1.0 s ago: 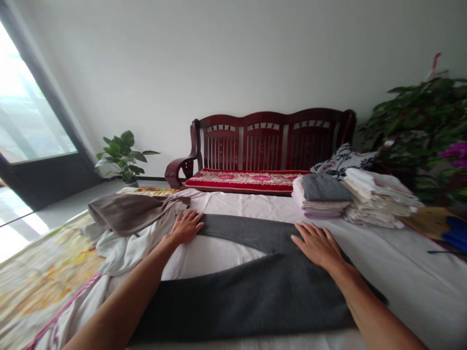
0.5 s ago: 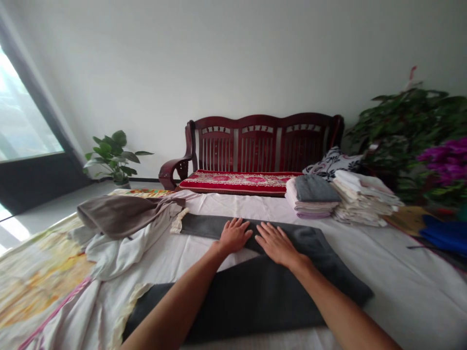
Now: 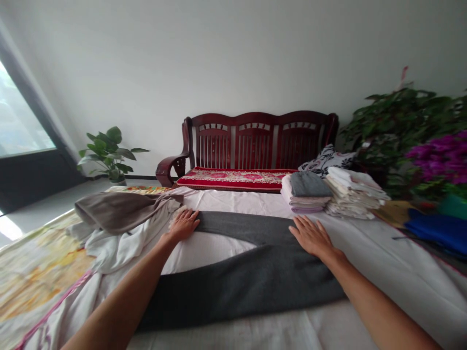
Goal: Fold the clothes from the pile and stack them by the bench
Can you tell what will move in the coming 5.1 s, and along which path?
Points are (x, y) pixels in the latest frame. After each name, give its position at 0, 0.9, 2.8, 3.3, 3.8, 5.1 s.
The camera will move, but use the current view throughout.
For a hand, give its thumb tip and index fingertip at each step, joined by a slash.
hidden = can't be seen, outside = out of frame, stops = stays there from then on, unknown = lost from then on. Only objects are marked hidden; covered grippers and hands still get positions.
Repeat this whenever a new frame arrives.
dark gray leggings with cream lace cuffs: (259, 259) (259, 259) (254, 260) (245, 222) (246, 226) (246, 227)
left hand: (197, 220)/(198, 212) (192, 290)/(199, 262) (137, 285)/(140, 277) unknown
right hand: (294, 227)/(296, 217) (311, 256)/(313, 239) (346, 262)/(336, 256) (308, 211)/(306, 208) (305, 219)/(311, 214) (292, 221)/(291, 217)

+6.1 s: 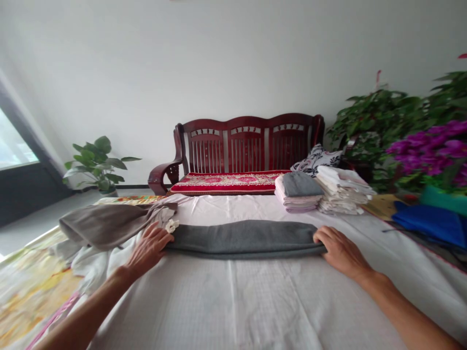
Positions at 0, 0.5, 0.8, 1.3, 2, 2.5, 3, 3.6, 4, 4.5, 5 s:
left hand: (162, 245)/(172, 241) (165, 252)/(172, 249) (176, 251)/(185, 251) (173, 250)/(177, 251) (210, 244)/(217, 238) (225, 252)/(230, 237) (225, 252)/(230, 237) (238, 243)/(239, 225) (215, 246)/(217, 229) (193, 243)/(196, 231) (170, 238)/(163, 229)
right hand: (328, 244)/(317, 243) (332, 248)/(317, 242) (297, 249)/(292, 247) (297, 246)/(292, 248) (282, 248)/(278, 250) (269, 258)/(267, 257) (271, 251)/(274, 257) (235, 240)/(233, 225) (279, 236)/(280, 223) (291, 235)/(292, 223) (291, 235)/(292, 223)

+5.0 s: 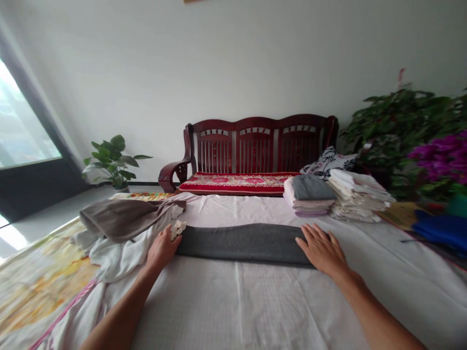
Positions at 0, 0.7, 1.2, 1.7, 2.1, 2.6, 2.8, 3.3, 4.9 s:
dark gray leggings with cream lace cuffs: (248, 243) (250, 244) (251, 243) (257, 244) (256, 244) (254, 242) (257, 243) (250, 245) (236, 242)
left hand: (179, 235)/(172, 226) (181, 231)/(178, 217) (209, 245)/(207, 230) (206, 244)/(207, 230) (224, 254)/(230, 247) (245, 256)/(245, 261) (254, 244)/(250, 255) (276, 251)/(272, 231) (240, 219)/(240, 225)
right hand: (300, 239)/(301, 227) (300, 239)/(301, 228) (300, 239)/(301, 228) (319, 235)/(325, 229) (326, 235)/(330, 233) (327, 234)/(329, 237) (326, 236)/(332, 246) (325, 235)/(322, 239) (269, 249)/(266, 226)

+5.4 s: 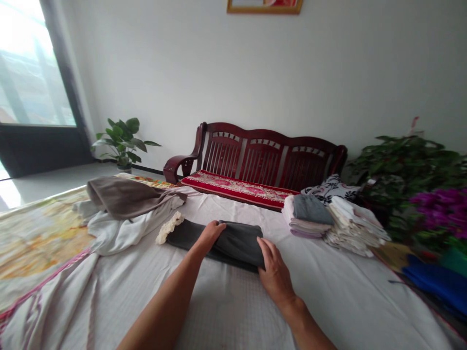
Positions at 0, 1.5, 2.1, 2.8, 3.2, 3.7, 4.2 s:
left hand: (227, 224)/(226, 229) (223, 233)/(228, 228) (221, 228)/(225, 230) (225, 228)/(225, 231) (224, 223)/(227, 233) (226, 235)/(223, 240) (232, 241)/(229, 226)
right hand: (267, 263)/(257, 237) (257, 224)/(255, 230) (231, 245)/(229, 238) (235, 248)/(225, 229) (229, 252)/(226, 233) (242, 242)/(244, 229) (245, 241)/(249, 227)

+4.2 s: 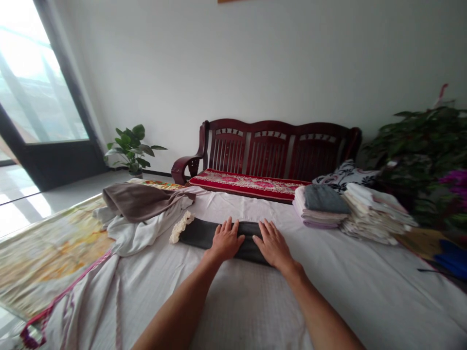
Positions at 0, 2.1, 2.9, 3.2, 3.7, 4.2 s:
left hand: (243, 237)/(238, 222) (258, 208)/(262, 211) (243, 230)/(241, 217) (252, 233)/(247, 220) (248, 233)/(246, 222) (237, 233)/(240, 224)
right hand: (256, 236)/(259, 222) (270, 242)/(273, 220) (282, 259)/(270, 235) (259, 232)/(260, 219) (276, 229)/(273, 229) unknown

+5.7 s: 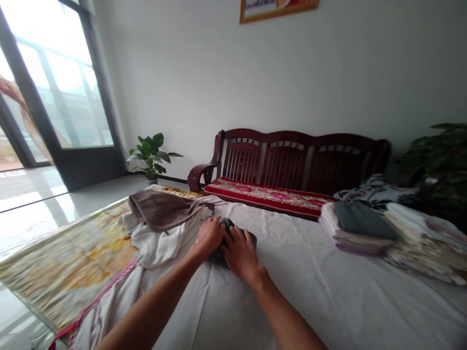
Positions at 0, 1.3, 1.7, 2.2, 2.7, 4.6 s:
dark gray leggings with cream lace cuffs: (226, 243) (233, 246) (258, 249) (259, 266) (258, 265) (253, 270)
left hand: (223, 224)/(223, 219) (227, 225)/(227, 221) (232, 232)/(242, 230) (231, 264)/(246, 263) (254, 313)/(267, 287) (238, 252)/(238, 229)
right hand: (221, 246)/(223, 231) (250, 244)/(250, 235) (279, 278)/(267, 259) (271, 249)/(271, 239) (256, 238)/(254, 234) (257, 259)/(260, 242)

